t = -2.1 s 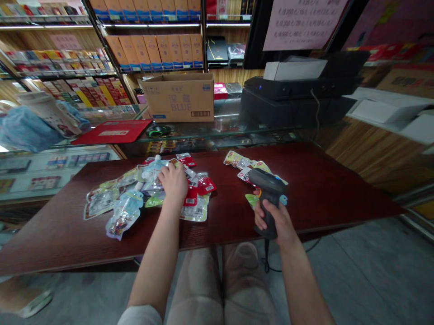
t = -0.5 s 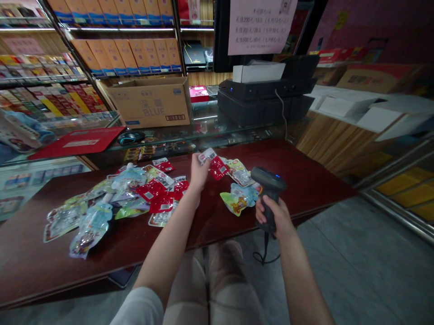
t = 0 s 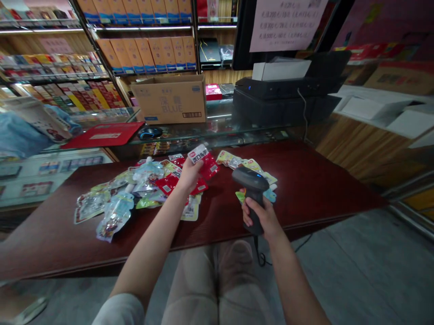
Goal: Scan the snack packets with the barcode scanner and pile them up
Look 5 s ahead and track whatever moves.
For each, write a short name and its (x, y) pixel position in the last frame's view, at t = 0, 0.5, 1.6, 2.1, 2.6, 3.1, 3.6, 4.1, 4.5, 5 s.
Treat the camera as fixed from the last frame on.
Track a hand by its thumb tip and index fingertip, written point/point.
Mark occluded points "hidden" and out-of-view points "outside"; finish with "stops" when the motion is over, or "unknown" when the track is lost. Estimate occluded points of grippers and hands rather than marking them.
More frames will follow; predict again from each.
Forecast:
black handheld barcode scanner: (254, 194) (235, 192) (238, 195) (270, 194) (287, 197) (301, 197) (307, 200) (300, 199) (284, 193) (240, 176)
red snack packet with white top: (204, 162) (182, 161) (178, 170) (196, 187) stops
blue and green spouted pouch: (266, 195) (266, 195) (266, 195) (266, 195) (266, 195) (266, 195) (264, 197) (256, 190) (240, 164) (204, 146)
left hand: (205, 160)/(201, 156) (188, 159)/(187, 157) (183, 166)/(183, 160) (173, 179)/(166, 168) (180, 182)/(177, 175) (246, 189)/(239, 184) (254, 197)/(246, 191) (249, 191)/(246, 185) (236, 167)/(231, 158) (209, 160)/(200, 142)
right hand: (245, 198)/(241, 193) (227, 196)/(225, 192) (230, 200)/(230, 197) (262, 198)/(266, 201) (278, 199)/(282, 202) (292, 198)/(295, 200) (298, 199)/(301, 201) (290, 198)/(293, 201) (274, 195)/(278, 197) (233, 178)/(233, 176)

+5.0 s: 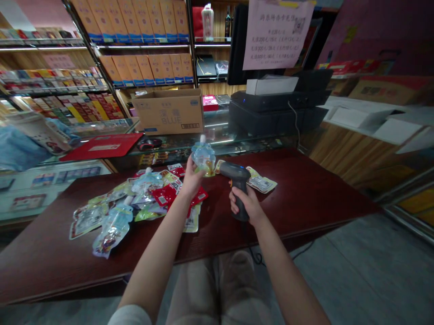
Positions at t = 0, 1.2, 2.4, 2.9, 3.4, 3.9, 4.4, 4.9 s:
black handheld barcode scanner: (238, 185) (232, 184) (266, 185) (266, 186) (268, 184) (269, 185) (263, 186) (222, 193)
blue and green spouted pouch: (203, 157) (197, 161) (174, 191) (178, 204) stops
yellow and silver snack packet: (229, 170) (229, 170) (229, 170) (229, 170) (230, 170) (218, 167) (192, 163) (170, 166)
left hand: (208, 170)/(199, 152) (199, 173)/(197, 164) (184, 202)/(183, 193) (215, 193)/(213, 187) (227, 171)/(214, 171) (212, 167)/(206, 163) (184, 158)/(183, 157) (171, 168)/(167, 163)
right hand: (232, 188)/(232, 185) (225, 187)/(223, 184) (260, 186)/(263, 192) (260, 186)/(261, 189) (262, 185)/(262, 188) (263, 185)/(264, 189) (257, 187)/(256, 188) (217, 197)/(215, 194)

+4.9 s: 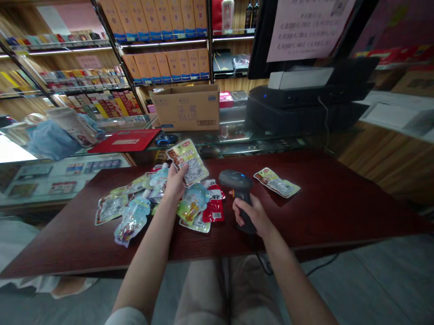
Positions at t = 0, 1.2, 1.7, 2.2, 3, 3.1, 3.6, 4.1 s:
black handheld barcode scanner: (241, 194) (243, 197) (259, 191) (282, 190) (305, 190) (310, 190) (323, 196) (323, 197)
yellow and silver snack packet: (188, 162) (190, 166) (174, 173) (173, 178) (165, 179) stops
yellow and silver snack packet: (277, 182) (277, 182) (277, 182) (277, 182) (277, 182) (277, 182) (286, 181) (282, 175)
left hand: (189, 164)/(184, 159) (189, 166)/(185, 161) (172, 169)/(165, 165) (168, 173)/(164, 168) (247, 183)/(247, 180) (253, 181)/(250, 177) (263, 177)/(254, 176) (259, 175)/(253, 173)
right hand: (236, 198)/(233, 195) (237, 200)/(233, 196) (254, 194)/(247, 188) (276, 191)/(275, 193) (299, 190)/(294, 190) (304, 191)/(299, 191) (320, 196)/(310, 193) (318, 198)/(310, 194)

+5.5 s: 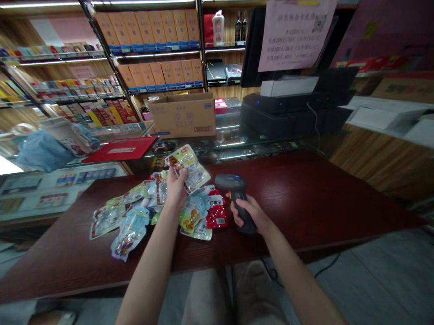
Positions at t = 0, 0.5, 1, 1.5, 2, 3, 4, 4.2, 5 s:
black handheld barcode scanner: (237, 197) (241, 198) (242, 198) (243, 199) (243, 198) (245, 193) (229, 195) (225, 195) hidden
yellow and silver snack packet: (188, 168) (189, 171) (188, 172) (188, 172) (182, 181) (180, 189) stops
left hand: (188, 168)/(181, 165) (189, 171)/(182, 168) (189, 171)/(182, 169) (189, 171)/(183, 167) (184, 179)/(173, 166) (193, 191)/(195, 185) (223, 192)/(218, 181) (221, 190)/(219, 185) unknown
right hand: (236, 200)/(231, 199) (239, 201)/(233, 200) (239, 202)/(232, 200) (240, 202)/(233, 198) (240, 202)/(233, 198) (251, 194)/(247, 193) (235, 213)/(238, 198) (235, 211)/(234, 201) (244, 202)/(242, 196)

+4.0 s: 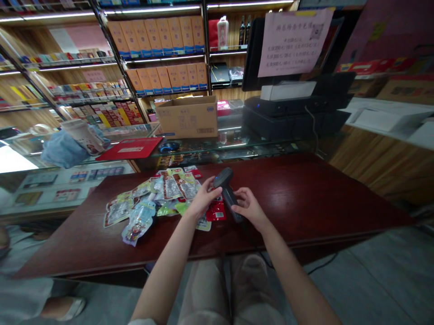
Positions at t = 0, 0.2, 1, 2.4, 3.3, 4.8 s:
black handheld barcode scanner: (227, 190) (223, 190) hidden (165, 221) (216, 180) (225, 194)
yellow and silver snack packet: (187, 184) (187, 184) (187, 184) (183, 185) (243, 161) (247, 161)
right hand: (232, 207)/(236, 194) (232, 205)/(232, 196) (241, 198)/(239, 193) (193, 185)/(198, 178) (249, 163)/(256, 161) (252, 163)/(259, 162)

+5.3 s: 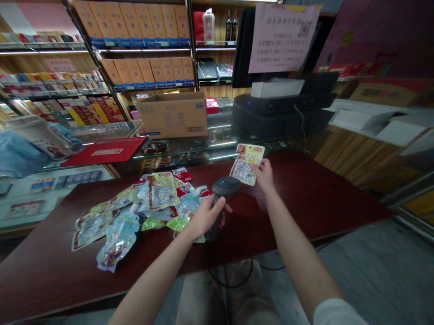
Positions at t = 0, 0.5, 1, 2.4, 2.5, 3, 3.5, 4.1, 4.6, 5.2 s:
black handheld barcode scanner: (220, 200) (223, 203) (225, 205) (147, 222) (147, 223) (151, 223) (157, 220) (191, 203) (211, 204) (221, 215)
yellow and silver snack packet: (162, 190) (162, 190) (162, 190) (164, 188) (164, 189) (169, 188) (189, 175) (241, 175) (258, 172) (258, 172)
yellow and silver snack packet: (247, 164) (283, 175) (282, 185) (286, 186) stops
left hand: (227, 196)/(229, 211) (228, 198)/(231, 211) (231, 199)/(232, 209) (139, 221)/(157, 220) (137, 222)/(156, 220) (141, 221)/(159, 222) (149, 217)/(166, 218) (189, 197)/(196, 204) (211, 200)/(219, 205) (225, 218)/(223, 220)
right hand: (251, 164)/(258, 163) (285, 172)/(294, 170) (288, 183)/(290, 180) (172, 195)/(177, 186) (173, 194)/(177, 186) (173, 194)/(179, 188) (194, 177)/(201, 175) (243, 182)/(246, 171) (262, 176)/(264, 171) (262, 176)/(264, 171)

